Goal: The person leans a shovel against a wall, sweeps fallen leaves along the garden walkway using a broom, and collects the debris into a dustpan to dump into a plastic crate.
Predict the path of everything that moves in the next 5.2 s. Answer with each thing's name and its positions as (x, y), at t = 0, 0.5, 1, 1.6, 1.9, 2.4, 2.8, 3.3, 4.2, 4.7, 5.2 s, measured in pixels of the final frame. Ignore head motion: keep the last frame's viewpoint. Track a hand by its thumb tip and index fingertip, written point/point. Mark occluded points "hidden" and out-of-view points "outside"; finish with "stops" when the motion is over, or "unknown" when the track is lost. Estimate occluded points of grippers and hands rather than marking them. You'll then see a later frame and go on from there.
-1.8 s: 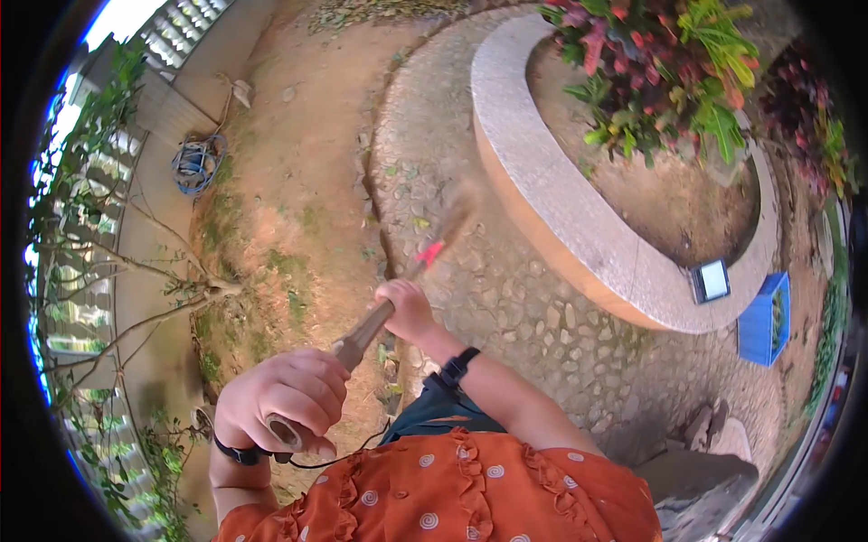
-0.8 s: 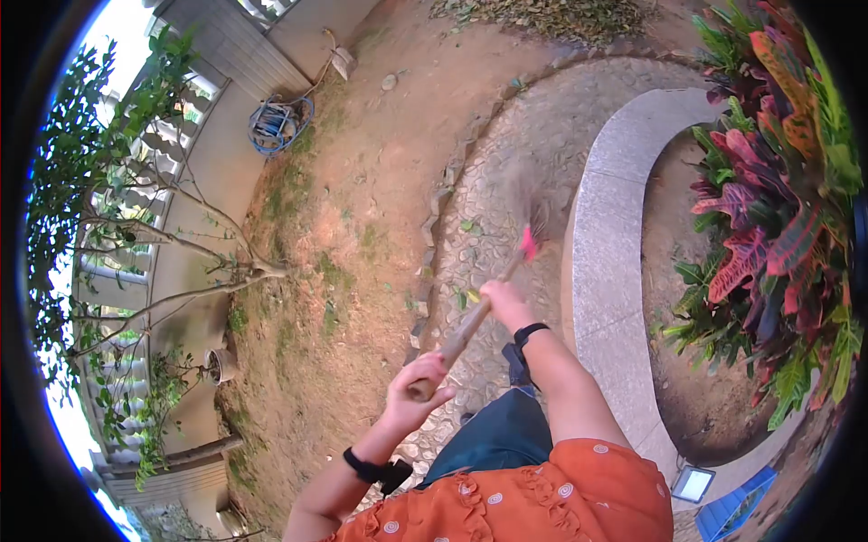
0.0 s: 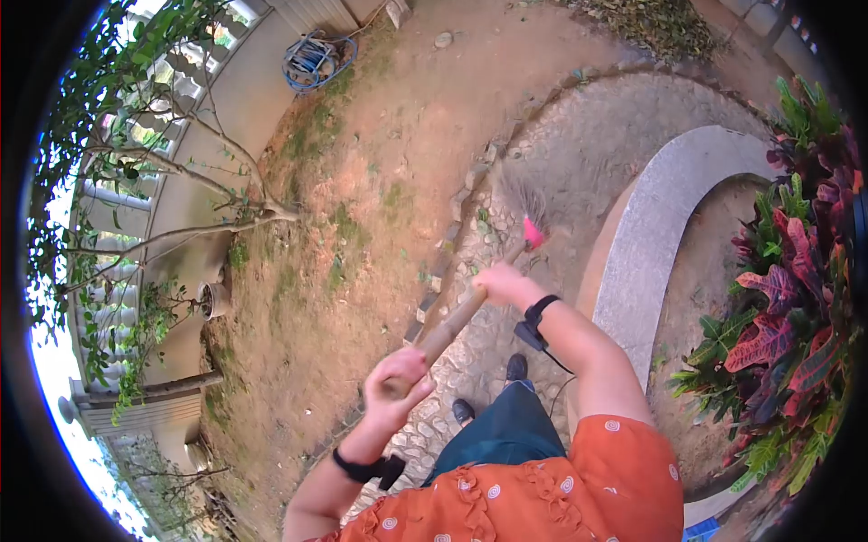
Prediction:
worn twig broom with bamboo handle: (496, 271) (443, 408) (395, 480) outside outside outside outside outside hidden outside hidden
left hand: (431, 384)/(413, 378) (295, 522)/(277, 507) (271, 533)/(276, 540) outside outside outside unknown
right hand: (487, 290)/(482, 287) (432, 402)/(424, 396) (385, 421)/(385, 416) outside outside outside outside outside outside outside outside

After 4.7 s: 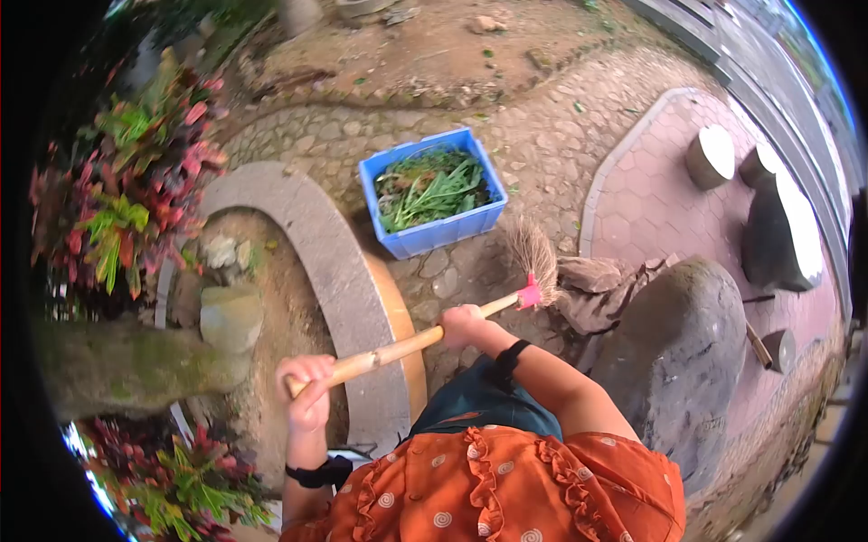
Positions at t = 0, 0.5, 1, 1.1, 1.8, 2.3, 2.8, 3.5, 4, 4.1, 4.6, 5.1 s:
worn twig broom with bamboo handle: (464, 321) (547, 222) (573, 146) (580, 118) (656, 124) (707, 96) (717, 117) (724, 64) (720, 37) (723, 40) (732, 49) (757, 58)
left hand: (319, 380)/(299, 370) (488, 235)/(466, 205) (557, 125)/(555, 112) (560, 104)/(559, 92) (653, 79)/(651, 71) (705, 56)/(705, 49) (710, 77)/(709, 72) (728, 39)/(726, 35) (725, 26)/(724, 23) (723, 21)/(722, 19) (740, 41)/(740, 38) (758, 49)/(760, 47)
right hand: (448, 337)/(438, 329) (498, 247)/(495, 238) (542, 171)/(547, 168) (545, 147)/(549, 145) (626, 142)/(625, 138) (678, 108)/(677, 106) (696, 129)/(696, 129) (702, 70)/(701, 69) (704, 44)/(705, 43) (706, 47)/(707, 46) (717, 53)/(717, 53) (744, 59)/(745, 59)

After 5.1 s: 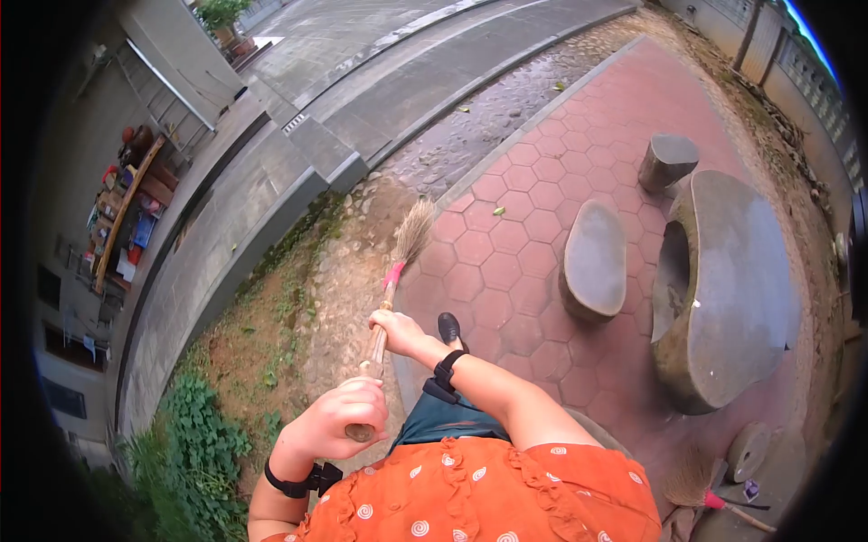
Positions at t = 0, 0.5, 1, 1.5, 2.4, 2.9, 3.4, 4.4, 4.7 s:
worn twig broom with bamboo handle: (385, 306) (497, 175) (542, 238) (549, 355) (420, 462) (417, 509) outside outside outside
left hand: (389, 432)/(377, 425) (458, 187)/(460, 168) (529, 106)/(539, 79) (492, 320)/(514, 320) (403, 420)/(428, 428) (397, 500)/(425, 509) outside outside unknown
right hand: (377, 330)/(374, 322) (471, 200)/(474, 197) (509, 238)/(516, 245) (544, 326)/(547, 328) (441, 433)/(449, 433) (448, 477)/(455, 477) outside outside outside

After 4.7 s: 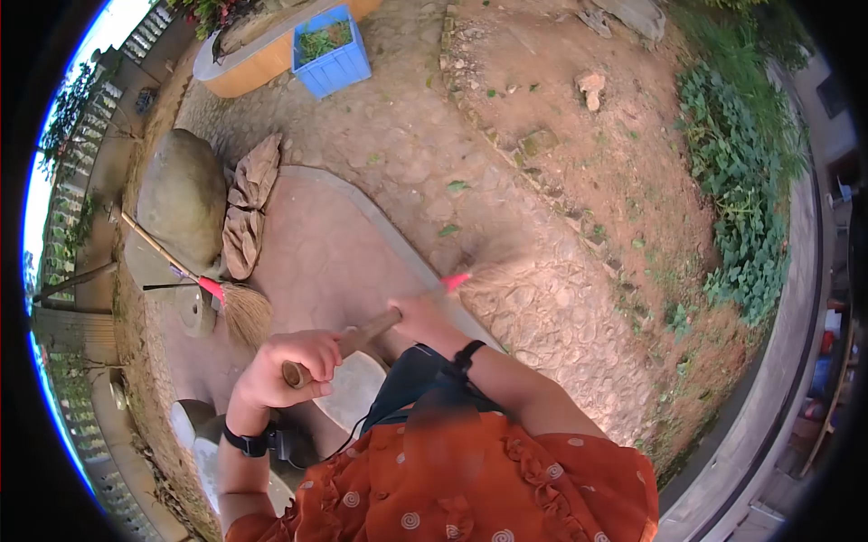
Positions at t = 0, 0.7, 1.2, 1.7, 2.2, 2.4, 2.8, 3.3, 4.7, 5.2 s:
worn twig broom with bamboo handle: (414, 306) (351, 206) (269, 124) (229, 161) (181, 295) (196, 300) (212, 220) (182, 240) (197, 132) (208, 81)
left hand: (338, 386)/(322, 376) (271, 233)/(260, 222) (196, 153)/(188, 146) (179, 199)/(170, 198) (141, 296)/(126, 301) (156, 341)/(147, 351) (180, 298)/(179, 302) (124, 257)/(117, 263) (150, 155)/(146, 153) (169, 91)/(167, 87)
right hand: (395, 317)/(397, 313) (366, 230)/(366, 224) (288, 167)/(287, 164) (257, 197)/(259, 191) (224, 330)/(222, 336) (226, 321)/(227, 328) (238, 232)/(239, 237) (210, 281)/(210, 284) (213, 157)/(212, 159) (217, 109)/(215, 109)

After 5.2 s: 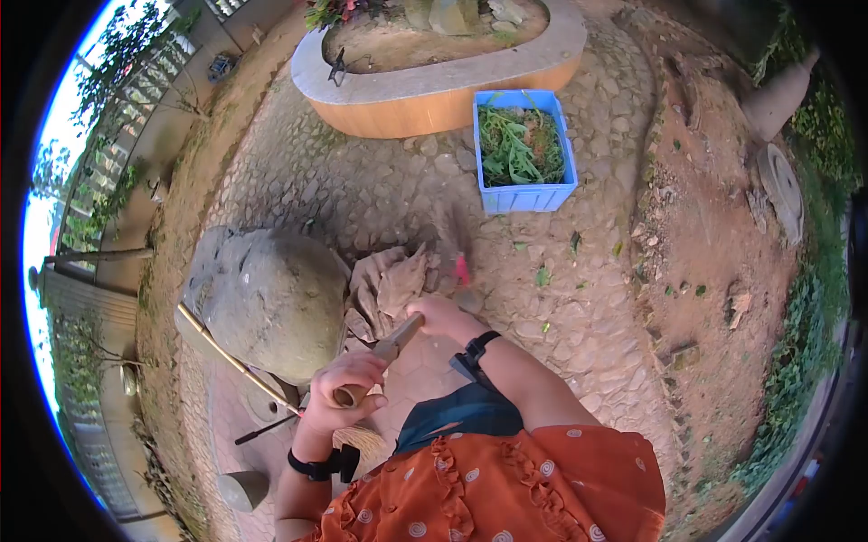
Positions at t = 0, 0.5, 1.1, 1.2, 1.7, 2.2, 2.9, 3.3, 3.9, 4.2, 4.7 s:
worn twig broom with bamboo handle: (431, 304) (536, 341) (560, 324) (569, 317) (564, 332) (449, 360) (335, 498) (234, 365) (260, 225) (257, 229) (245, 221)
left hand: (383, 400)/(368, 384) (421, 412)/(420, 389) (507, 413)/(513, 405) (517, 418)/(521, 413) (524, 362)/(522, 352) (369, 392)/(356, 377) outside (222, 502)/(205, 489) (241, 447)/(241, 444) (266, 472)/(269, 471) (272, 478)/(275, 475)
right hand: (418, 320)/(414, 317) (497, 352)/(495, 343) (523, 322)/(525, 318) (529, 315)/(532, 310) (544, 335)/(546, 329) (481, 359)/(483, 345) (377, 479)/(373, 462) (277, 368)/(268, 360) (252, 235)/(250, 224) (262, 236)/(260, 229) (217, 383)/(215, 380)

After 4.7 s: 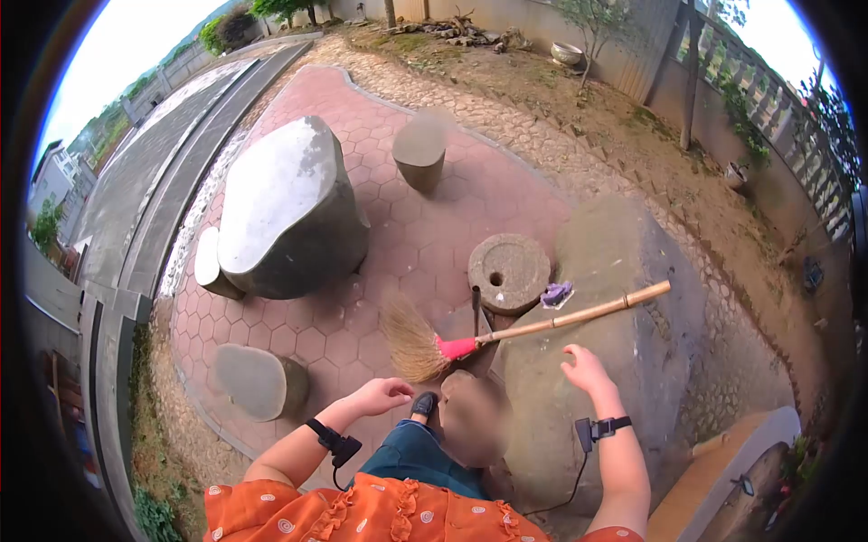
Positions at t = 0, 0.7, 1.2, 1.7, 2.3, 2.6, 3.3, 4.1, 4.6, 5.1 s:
wide straw broom with bamboo handle: (513, 332) (507, 333) (511, 349) (440, 443) (380, 456) (387, 436) (352, 400) (327, 388) (352, 381) outside
metal dustpan with long black handle: (476, 339) (476, 339) (464, 326) (464, 331) (419, 321) (355, 332) (348, 357) (358, 362) (311, 356) (321, 369)
left hand: (407, 396)/(410, 389) (322, 336)/(324, 339) (465, 314)/(480, 286) (474, 313)/(466, 314) (279, 223)/(274, 244) (232, 258)/(226, 269) (300, 346)/(298, 343) (304, 345)/(302, 340) (237, 338)/(236, 335) (245, 404)/(241, 400)
right hand: (565, 362)/(570, 350) (560, 321)/(560, 313) (534, 346)/(538, 339) (456, 481)/(466, 480) (365, 521)/(375, 520) (359, 504)/(365, 505) (305, 465)/(305, 470) (284, 453)/(294, 459) (328, 438)/(346, 434) outside

